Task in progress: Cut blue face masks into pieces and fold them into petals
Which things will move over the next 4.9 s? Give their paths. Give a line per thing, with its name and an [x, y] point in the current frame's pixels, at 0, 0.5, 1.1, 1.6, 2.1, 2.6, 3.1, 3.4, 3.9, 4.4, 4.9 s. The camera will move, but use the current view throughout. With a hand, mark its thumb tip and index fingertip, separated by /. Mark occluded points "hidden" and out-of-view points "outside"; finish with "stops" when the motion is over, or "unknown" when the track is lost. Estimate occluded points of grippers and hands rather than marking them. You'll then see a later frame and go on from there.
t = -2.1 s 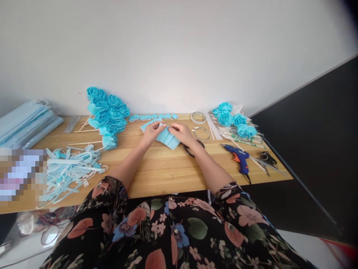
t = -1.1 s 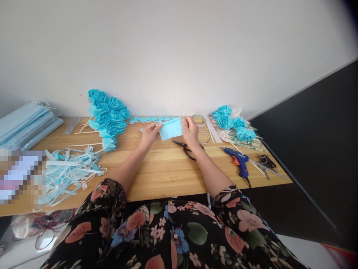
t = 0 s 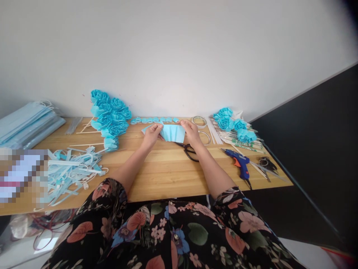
blue face mask piece: [173, 133] [171, 139] [172, 128] [167, 131] [167, 129] [166, 134] [166, 128] [165, 125] [173, 135] stops
left hand: [165, 124]/[162, 130] [167, 127]/[165, 131] [172, 131]/[170, 128] [167, 127]/[166, 127] [164, 128]/[162, 127] [161, 132]/[162, 133] [159, 123]/[161, 121] [149, 121]/[159, 121] [150, 120]/[161, 122] [158, 120]/[169, 126] [171, 135]/[170, 122]
right hand: [181, 121]/[178, 126] [172, 131]/[173, 135] [177, 124]/[177, 127] [172, 128]/[175, 133] [172, 128]/[172, 130] [174, 131]/[170, 131] [177, 128]/[171, 128] [178, 127]/[171, 127] [180, 124]/[176, 130] [180, 122]/[173, 125] [178, 122]/[174, 127]

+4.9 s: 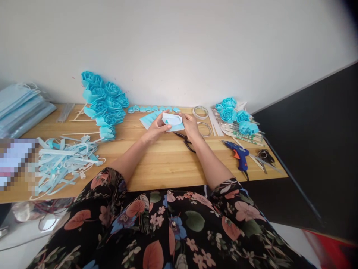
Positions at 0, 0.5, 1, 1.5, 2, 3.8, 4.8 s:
blue face mask piece: [173, 122] [173, 124] [167, 121] [166, 121] [165, 122] [173, 119] [170, 124]
left hand: [171, 125]/[170, 111] [170, 121]/[168, 120] [160, 113]/[158, 119] [159, 112]/[159, 109] [160, 115]/[155, 108] [164, 117]/[162, 123] [164, 116]/[162, 120]
right hand: [179, 112]/[175, 117] [178, 112]/[175, 117] [170, 120]/[171, 111] [170, 122]/[170, 113] [170, 122]/[168, 114] [183, 110]/[182, 110] [176, 116]/[174, 110]

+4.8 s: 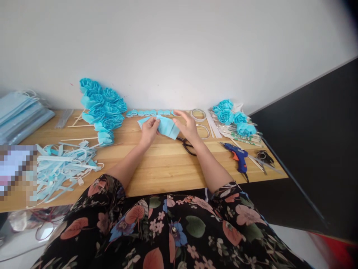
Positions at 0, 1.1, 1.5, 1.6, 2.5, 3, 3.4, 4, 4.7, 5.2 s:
blue face mask piece: [168, 127] [174, 121] [175, 122] [172, 129] [181, 115] [164, 127] [160, 127] [169, 140] [173, 135] [171, 147]
blue face mask piece: [144, 122] [144, 122] [150, 120] [150, 120] [160, 127] [159, 135] [159, 136] [168, 144] [167, 139] [163, 129]
left hand: [162, 119]/[160, 124] [152, 117]/[155, 115] [158, 126]/[160, 123] [159, 127]/[161, 124] [156, 119]/[157, 119] [152, 119]/[159, 122] [159, 127]/[153, 118] [166, 138]/[163, 120] [170, 135]/[167, 122] [164, 131]/[157, 117]
right hand: [174, 120]/[172, 113] [181, 114]/[181, 120] [179, 116]/[180, 121] [174, 120]/[175, 125] [192, 108]/[190, 104] [169, 120]/[169, 122] [167, 123]/[167, 122] [161, 136]/[160, 128] [178, 116]/[178, 118] [173, 129]/[175, 128]

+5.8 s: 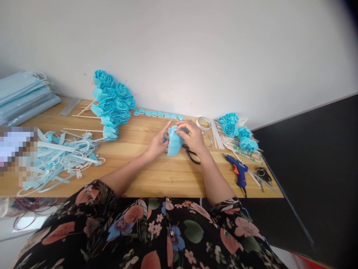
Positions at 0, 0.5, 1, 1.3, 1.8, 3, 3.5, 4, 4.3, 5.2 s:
blue face mask piece: [175, 141] [176, 144] [175, 144] [174, 149] [175, 146] [175, 133] [176, 132] [173, 136] [172, 136] [178, 141]
blue face mask piece: [169, 137] [170, 141] [171, 133] [171, 147] [175, 146] [175, 133] [176, 132] [173, 136] [172, 136] [178, 141]
left hand: [169, 140]/[171, 121] [172, 131]/[171, 123] [168, 128]/[167, 133] [172, 130]/[171, 135] [177, 138]/[173, 123] [170, 135]/[167, 133] [171, 132]/[168, 130] [169, 131]/[167, 135] [168, 130]/[166, 131] [177, 142]/[174, 135]
right hand: [176, 131]/[176, 131] [177, 130]/[175, 124] [180, 134]/[181, 133] [174, 136]/[171, 132] [173, 133]/[172, 125] [186, 123]/[185, 115] [188, 122]/[188, 113] [172, 134]/[174, 118] [173, 132]/[175, 133] [181, 127]/[179, 129]

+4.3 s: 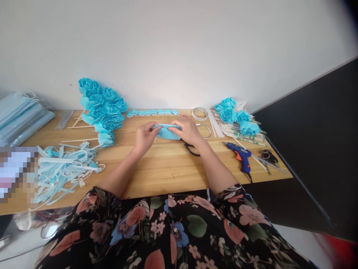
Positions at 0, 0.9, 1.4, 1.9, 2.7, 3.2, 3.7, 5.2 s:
blue face mask piece: [167, 132] [173, 137] [162, 134] [165, 134] [165, 129] [164, 126] [164, 125] [158, 131]
blue face mask piece: [167, 132] [173, 137] [162, 134] [165, 134] [165, 129] [164, 126] [164, 125] [158, 131]
left hand: [162, 127]/[161, 129] [171, 138]/[169, 131] [163, 127]/[161, 124] [160, 126]/[158, 119] [155, 124]/[154, 125] [153, 125]/[155, 123] [154, 120]/[150, 123] [148, 118]/[146, 120]
right hand: [167, 128]/[169, 129] [174, 123]/[173, 124] [162, 131]/[162, 120] [167, 131]/[172, 133] [173, 122]/[175, 125] [175, 120]/[175, 124] [176, 116]/[177, 124] [171, 129]/[173, 135]

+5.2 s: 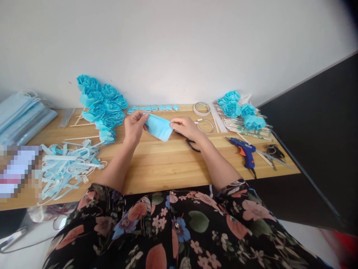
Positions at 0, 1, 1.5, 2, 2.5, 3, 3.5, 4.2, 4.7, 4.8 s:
blue face mask piece: [159, 127] [165, 130] [163, 138] [167, 138] [171, 128] [175, 130] [173, 128] [164, 127] [161, 127] [161, 131]
blue face mask piece: [159, 127] [165, 130] [163, 138] [167, 138] [171, 128] [175, 130] [173, 128] [164, 127] [161, 127] [161, 131]
left hand: [148, 114]/[146, 116] [163, 122]/[159, 122] [166, 126]/[160, 125] [170, 131]/[166, 132] [167, 131]/[166, 132] [172, 136]/[171, 135] [169, 133]/[168, 131] [155, 129]/[155, 119] [155, 129]/[156, 121] [155, 131]/[156, 123]
right hand: [171, 125]/[173, 131] [167, 121]/[171, 126] [165, 126]/[163, 121] [166, 125]/[170, 128] [177, 113]/[180, 119] [180, 111]/[180, 116] [179, 110]/[181, 117] [186, 122]/[184, 118] [169, 135]/[165, 133] [168, 136]/[166, 137]

